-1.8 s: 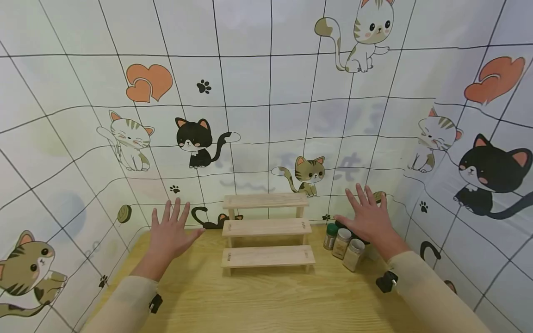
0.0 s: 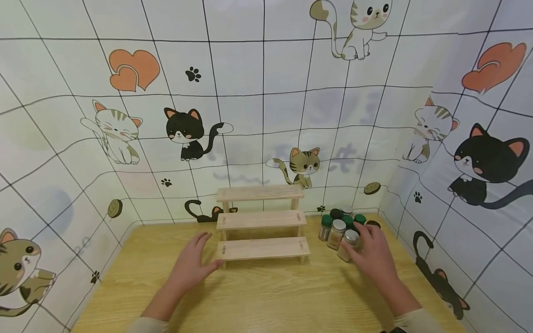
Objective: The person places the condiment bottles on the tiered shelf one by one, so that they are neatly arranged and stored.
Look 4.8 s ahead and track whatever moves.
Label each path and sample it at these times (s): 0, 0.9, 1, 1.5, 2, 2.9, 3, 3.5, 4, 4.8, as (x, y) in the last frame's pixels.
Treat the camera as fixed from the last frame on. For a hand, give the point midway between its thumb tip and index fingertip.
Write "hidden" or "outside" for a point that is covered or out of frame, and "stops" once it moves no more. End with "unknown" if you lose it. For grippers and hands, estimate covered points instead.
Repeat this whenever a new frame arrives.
silver-lidded glass spice jar: (347, 245) (347, 245) (348, 246) (346, 249) (346, 250) (332, 236) (328, 233) (310, 213) (283, 189) (241, 176)
left hand: (220, 247) (230, 251) stops
right hand: (352, 234) (354, 238) (353, 237) (353, 241) (351, 242) (333, 228) (329, 224) (311, 204) (284, 180) (241, 164)

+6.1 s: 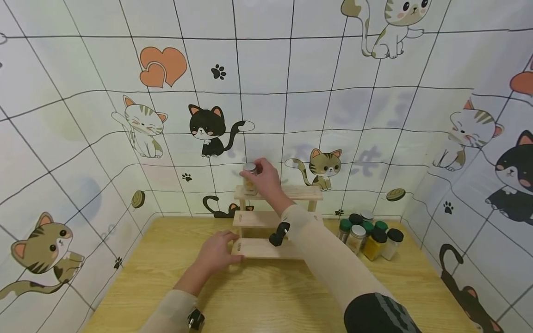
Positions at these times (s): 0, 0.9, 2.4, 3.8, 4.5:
silver-lidded glass spice jar: (355, 240) (355, 240) (354, 241) (347, 230) (318, 194)
right hand: (249, 169) (320, 191) (356, 234) (349, 218) (320, 182)

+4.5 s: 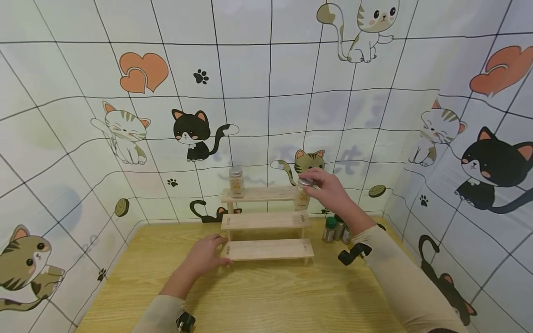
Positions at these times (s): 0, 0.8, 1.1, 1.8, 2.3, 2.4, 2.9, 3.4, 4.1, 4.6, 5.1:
silver-lidded glass spice jar: (303, 193) (271, 179) stops
green-capped spice bottle: (330, 229) (330, 229) (330, 229) (330, 229) (330, 229) (330, 229) (330, 229) (330, 229) (328, 230) (328, 225) (325, 210)
right hand: (305, 182) (272, 167) (269, 168) (268, 169) (292, 172) (299, 178) (320, 206) (329, 215) (327, 222) (327, 219) (326, 203)

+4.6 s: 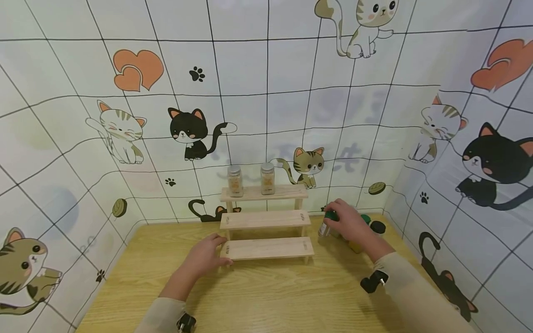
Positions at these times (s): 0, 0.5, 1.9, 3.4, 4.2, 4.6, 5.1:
green-capped spice bottle: (327, 223) (325, 208) (296, 178) stops
right hand: (327, 217) (326, 201) (297, 169) (300, 169) (344, 195) (357, 209) (363, 222)

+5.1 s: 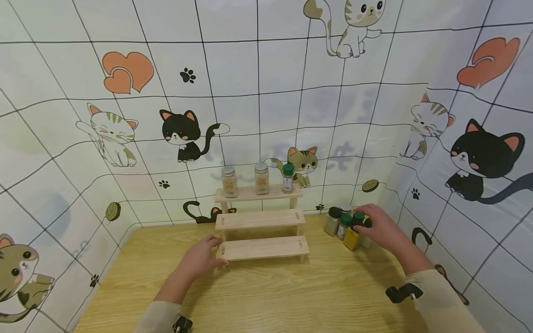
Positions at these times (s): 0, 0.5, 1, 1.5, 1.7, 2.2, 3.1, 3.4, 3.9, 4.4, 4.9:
black-lidded jar of yellow spice: (352, 238) (353, 236) (349, 235) (336, 222) (326, 216) (293, 207) (245, 205) (237, 208) (230, 209) stops
right hand: (356, 220) (357, 228) (352, 225) (338, 212) (327, 206) (293, 195) (243, 195) (234, 197) (226, 198) (225, 199) (234, 196)

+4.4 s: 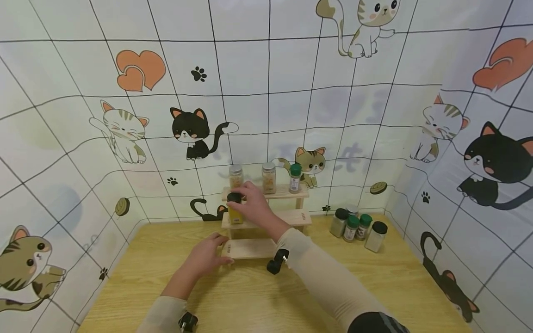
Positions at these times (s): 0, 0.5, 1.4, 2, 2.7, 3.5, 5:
green-capped spice bottle: (351, 228) (351, 228) (351, 228) (350, 228) (349, 229) (344, 226) (289, 204)
right hand: (232, 197) (241, 194) (312, 207) (351, 217) (351, 221) (347, 217) (291, 195)

